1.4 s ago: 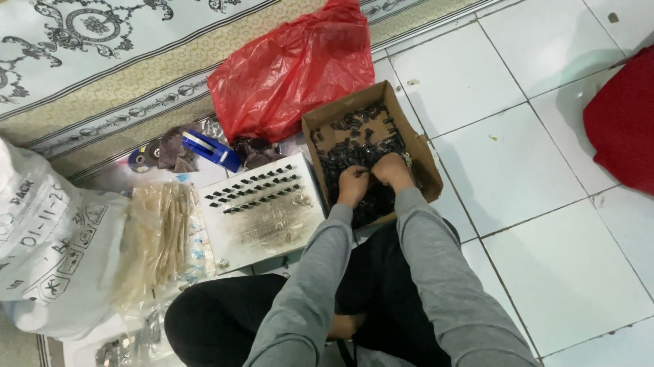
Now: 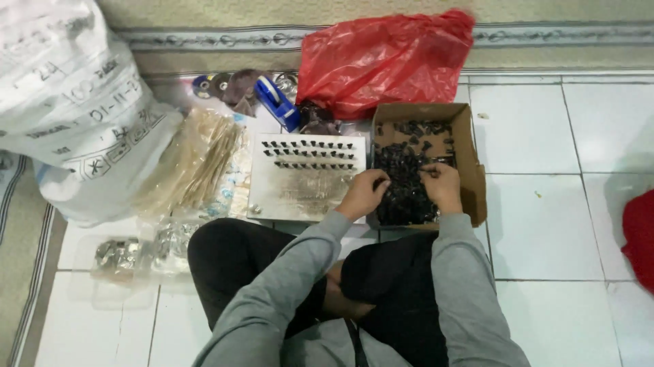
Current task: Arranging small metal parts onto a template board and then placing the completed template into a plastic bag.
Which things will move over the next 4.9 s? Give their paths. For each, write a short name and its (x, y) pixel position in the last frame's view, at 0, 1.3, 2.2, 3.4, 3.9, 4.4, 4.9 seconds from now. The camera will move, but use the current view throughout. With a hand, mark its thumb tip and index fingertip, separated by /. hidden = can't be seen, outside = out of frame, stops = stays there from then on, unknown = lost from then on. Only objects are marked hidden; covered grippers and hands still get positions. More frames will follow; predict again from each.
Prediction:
small black metal part: (425, 171) (294, 165) (280, 163) stops
left hand: (387, 181)/(389, 178) (275, 171)/(280, 167) (261, 169)/(262, 157) (267, 190)/(257, 170) (273, 190)/(273, 190) (189, 177)/(180, 177) (180, 192)/(165, 187)
right hand: (423, 174)/(423, 169) (287, 169)/(288, 163) (272, 165)/(272, 160) (271, 167)/(269, 157) (333, 222)/(341, 238) (326, 221)/(328, 220) (330, 220)/(330, 219)

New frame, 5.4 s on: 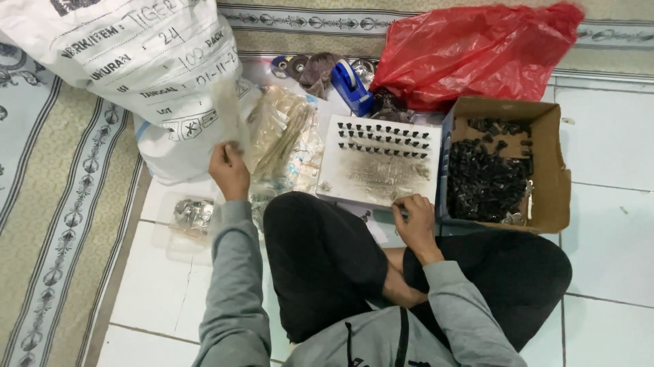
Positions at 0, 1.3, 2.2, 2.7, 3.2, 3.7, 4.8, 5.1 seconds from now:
clear plastic bag: (229, 114) (403, 241) (394, 241) (397, 237) (419, 243) (399, 227) (370, 187) (361, 187)
left hand: (228, 147)/(236, 142) (359, 214)/(353, 200) (393, 255)/(400, 256) (395, 250)/(394, 246) (402, 242)/(403, 251) (399, 251)/(398, 235) (371, 217)/(373, 217) (371, 217)/(368, 218)
right hand: (394, 206)/(394, 205) (446, 241)/(447, 249) (407, 270)/(414, 252) (408, 269)/(402, 261) (421, 244)/(416, 240) (428, 236)/(431, 228) (418, 203)/(419, 193) (435, 169)/(439, 160)

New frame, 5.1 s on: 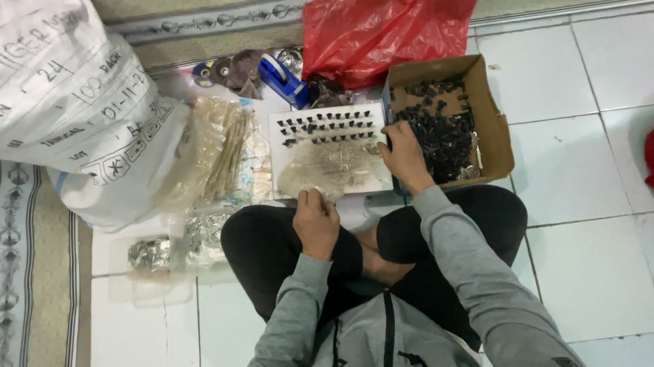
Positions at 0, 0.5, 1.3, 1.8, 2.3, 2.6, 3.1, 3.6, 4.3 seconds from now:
clear plastic bag: (310, 177) (296, 177) (299, 172) (301, 183) (297, 187) (296, 186) (297, 186) (304, 181) (306, 178)
small black metal part: (371, 135) (377, 130) (336, 166) (334, 180) (331, 180) (334, 183) (325, 184) (329, 184) hidden
left hand: (327, 205)/(323, 207) (323, 187)/(320, 187) (322, 173)/(325, 180) (330, 184)/(332, 191) (321, 187)/(324, 199) (319, 186)/(324, 199) (314, 187)/(319, 202) (316, 189)/(315, 188) (311, 201)/(312, 202)
right hand: (381, 143)/(384, 133) (377, 136)/(378, 125) (341, 173)/(342, 168) (334, 181)/(337, 178) (324, 186)/(325, 181) (324, 192)/(329, 186) (331, 190)/(329, 182) (328, 190)/(335, 182) (339, 195)/(329, 184)

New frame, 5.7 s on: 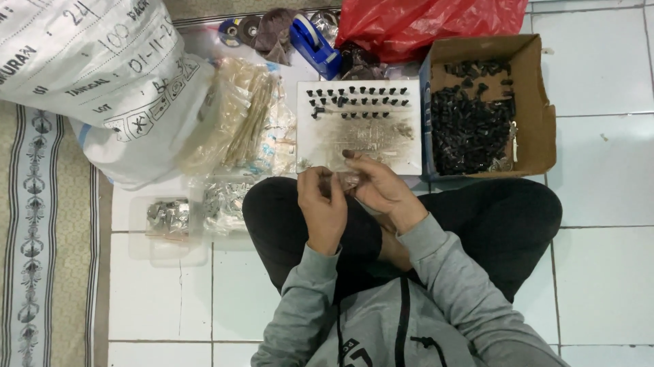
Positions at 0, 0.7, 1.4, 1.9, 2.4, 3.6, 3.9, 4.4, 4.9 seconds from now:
clear plastic bag: (337, 171) (310, 152) (328, 132) (314, 132) (319, 143) (315, 136) (316, 138) stops
small black metal part: (386, 114) (386, 114) (380, 106) (345, 130) (338, 159) hidden hidden hidden hidden
small black metal part: hidden hidden hidden (365, 113) (365, 113) (355, 111) (341, 127) (342, 141) hidden
left hand: (337, 176)/(332, 171) (334, 162)/(336, 143) (344, 152)/(343, 147) (331, 132)/(330, 129) (327, 147)/(325, 139) (336, 136)/(335, 134) (329, 132)/(329, 130) (336, 139)/(338, 133) (336, 139)/(339, 134)
right hand: (347, 159)/(342, 149) (335, 158)/(330, 147) (378, 119)/(377, 107) (342, 142)/(341, 132) (345, 154)/(343, 130) (356, 113)/(355, 111) (346, 132)/(347, 126) (340, 141)/(338, 136) (345, 143)/(350, 127)

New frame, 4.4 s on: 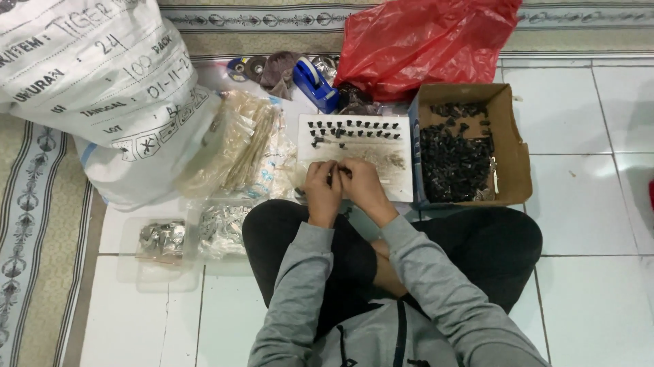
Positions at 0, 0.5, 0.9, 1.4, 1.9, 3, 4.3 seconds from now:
clear plastic bag: (315, 168) (318, 169) (328, 170) (319, 170) (314, 165) (323, 171) (317, 168)
small black metal part: hidden (394, 131) (394, 131) (394, 131) (386, 127) (346, 163) (340, 164)
right hand: (338, 170)/(336, 166) (342, 173)/(347, 158) (347, 177)/(347, 174) (392, 144)/(403, 132) (385, 132)/(388, 126) (350, 172)/(349, 162) (343, 170)/(339, 163)

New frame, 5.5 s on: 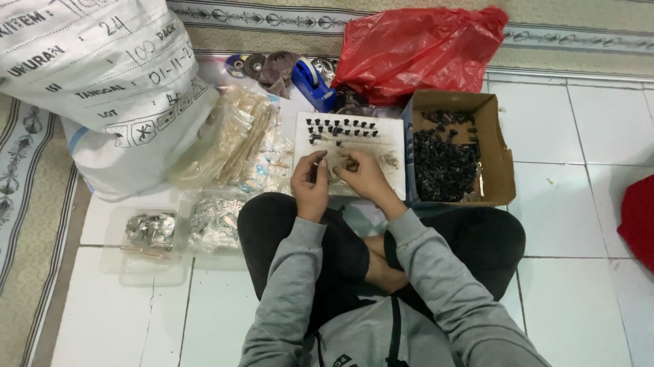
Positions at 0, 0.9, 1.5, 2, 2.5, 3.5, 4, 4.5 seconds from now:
clear plastic bag: (327, 163) (328, 169) (332, 168) (339, 161) (331, 165) (336, 171) (342, 169) (341, 163)
small black metal part: hidden (376, 136) (376, 136) (377, 131) (358, 148) (355, 168) hidden hidden
left hand: (323, 162)/(326, 153) (331, 188)/(316, 165) (329, 170)/(331, 165) (333, 162)/(333, 157) (335, 158)/(334, 156) (346, 169)/(347, 165) (335, 166)/(337, 162) (337, 165)/(338, 158)
right hand: (338, 169)/(340, 157) (334, 187)/(336, 170) (344, 172)/(343, 165) (376, 138)/(372, 116) (352, 156)/(351, 146) (351, 173)/(350, 165) (346, 173)/(352, 171) (343, 173)/(348, 169)

